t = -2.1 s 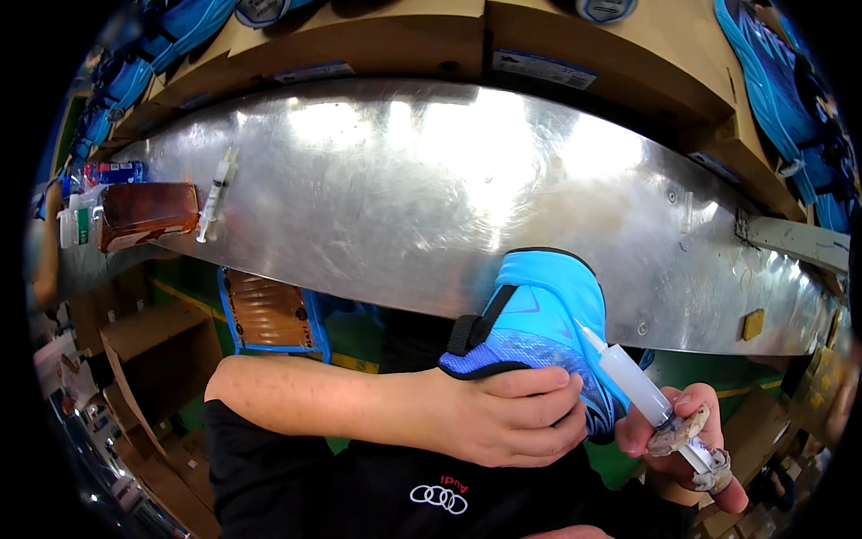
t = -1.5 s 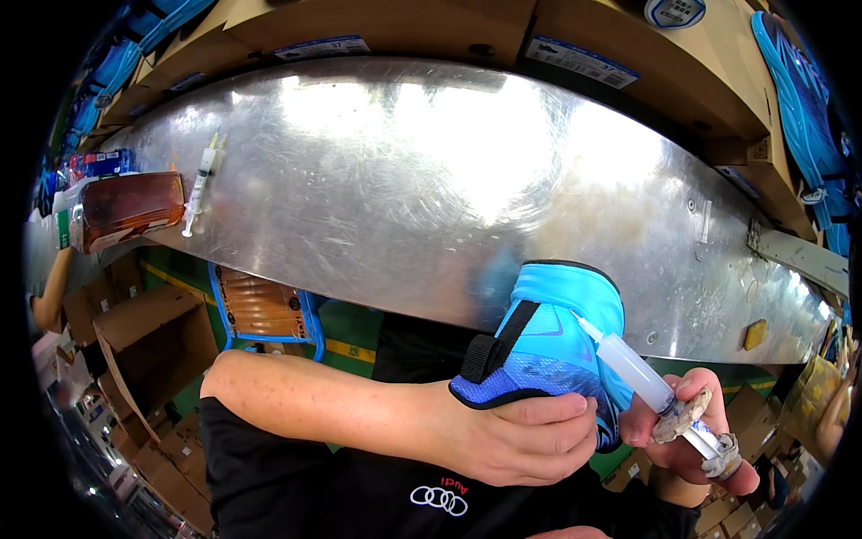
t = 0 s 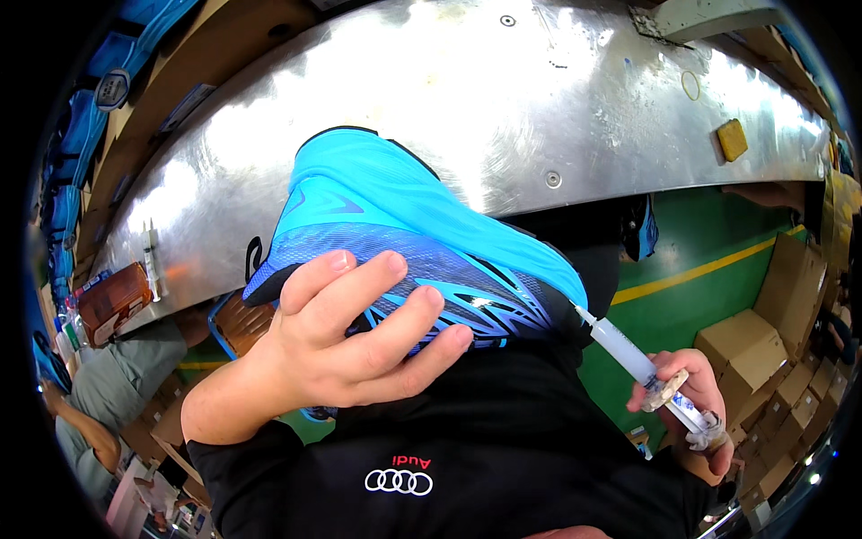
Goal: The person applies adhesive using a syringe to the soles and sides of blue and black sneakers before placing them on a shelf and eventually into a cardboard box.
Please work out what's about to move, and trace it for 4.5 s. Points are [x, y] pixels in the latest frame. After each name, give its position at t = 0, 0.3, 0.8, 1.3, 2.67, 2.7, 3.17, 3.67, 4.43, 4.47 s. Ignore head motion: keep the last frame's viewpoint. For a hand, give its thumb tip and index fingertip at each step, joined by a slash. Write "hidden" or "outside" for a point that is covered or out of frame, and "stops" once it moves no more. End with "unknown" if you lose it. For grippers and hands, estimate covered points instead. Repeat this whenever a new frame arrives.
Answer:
glue syringe with wrapped grip: [644, 372] [671, 318] [364, 126] [456, 52] [621, 215] [616, 212] [628, 211] [698, 229] [638, 265] [619, 260]
blue and black sneaker: [411, 256] [440, 240] [488, 230] [484, 232] hidden hidden hidden hidden hidden hidden
blue and black sneaker: hidden hidden hidden hidden outside outside hidden [443, 224] [481, 240] [480, 238]
left hand: [407, 327]/[451, 339] [443, 336]/[482, 332] [485, 357]/[500, 332] [458, 357]/[473, 329] unknown
right hand: [722, 481]/[658, 362] [636, 500]/[672, 357] [456, 425]/[287, 167] [539, 470]/[367, 38] [566, 306]/[628, 225] [565, 302]/[624, 223] [569, 310]/[629, 209] [735, 384]/[700, 199] [777, 511]/[682, 250] [783, 505]/[664, 243]

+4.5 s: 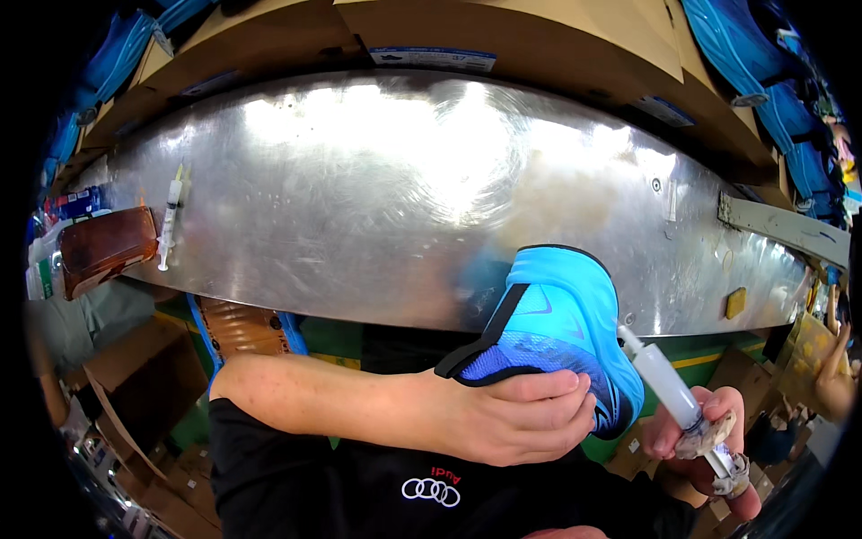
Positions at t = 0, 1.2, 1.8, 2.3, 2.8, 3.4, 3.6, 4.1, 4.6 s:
glue syringe with wrapped grip: [680, 402] [651, 426] [652, 450] [637, 449] [701, 380] [672, 383] [660, 369] [667, 366] [652, 402]
blue and black sneaker: [555, 337] [535, 326] [512, 331] [523, 331] hidden [747, 50] stops
blue and black sneaker: hidden hidden hidden hidden hidden outside hidden [541, 345] [531, 336]
left hand: [547, 423]/[575, 418] [540, 416]/[571, 419] [516, 397]/[552, 408] [509, 386]/[550, 389] unknown
right hand: [736, 511]/[705, 401] [723, 517]/[671, 420] [697, 523]/[664, 444] [668, 528]/[656, 454] [703, 463]/[697, 363] [671, 461]/[669, 357] [631, 453]/[657, 349] [646, 439]/[672, 338] [749, 490]/[681, 407]

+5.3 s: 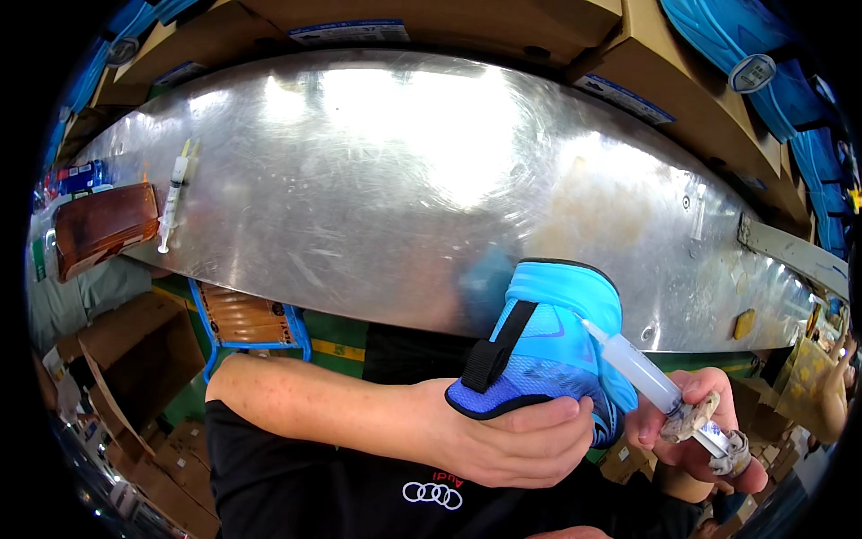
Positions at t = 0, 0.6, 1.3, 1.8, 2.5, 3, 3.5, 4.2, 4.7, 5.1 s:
glue syringe with wrapped grip: [657, 388] [647, 443] [638, 462] [730, 485] [720, 532] [768, 466] [691, 373] [635, 365] [624, 331] [679, 382]
blue and black sneaker: [550, 348] [526, 329] [525, 342] [617, 347] [632, 373] [616, 377] hidden outside stops
blue and black sneaker: hidden hidden hidden hidden hidden hidden hidden outside hidden [560, 364]
left hand: [548, 438]/[574, 436] [537, 427]/[566, 436] [528, 403]/[564, 418] [590, 497]/[630, 481] [577, 530]/[618, 521] [574, 525]/[617, 521] unknown
right hand: [768, 480]/[685, 391] [711, 524]/[662, 439] [666, 537]/[647, 462] outside/[722, 531] outside outside/[783, 407] [615, 455]/[690, 358] [594, 377]/[668, 344] [585, 355]/[652, 299] [625, 440]/[686, 358]

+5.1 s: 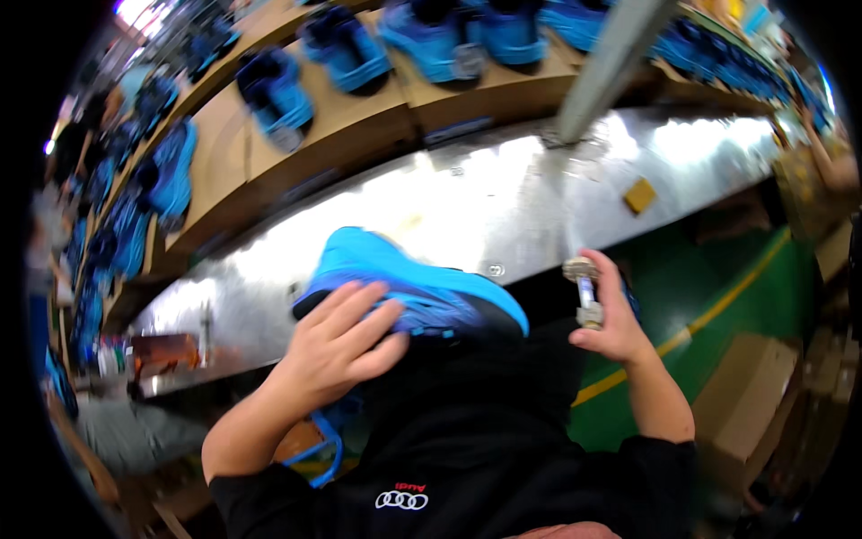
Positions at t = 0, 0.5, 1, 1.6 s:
glue syringe with wrapped grip: [580, 269] [575, 260] [491, 261] [517, 287]
blue and black sneaker: [404, 290] [436, 289] [450, 291] [444, 291]
left hand: [376, 343]/[388, 339] [445, 342]/[465, 328] [461, 351]/[471, 334] [464, 351]/[477, 337]
right hand: [564, 343]/[582, 251] [647, 309]/[588, 242] [578, 264]/[498, 244] [634, 302]/[524, 277]

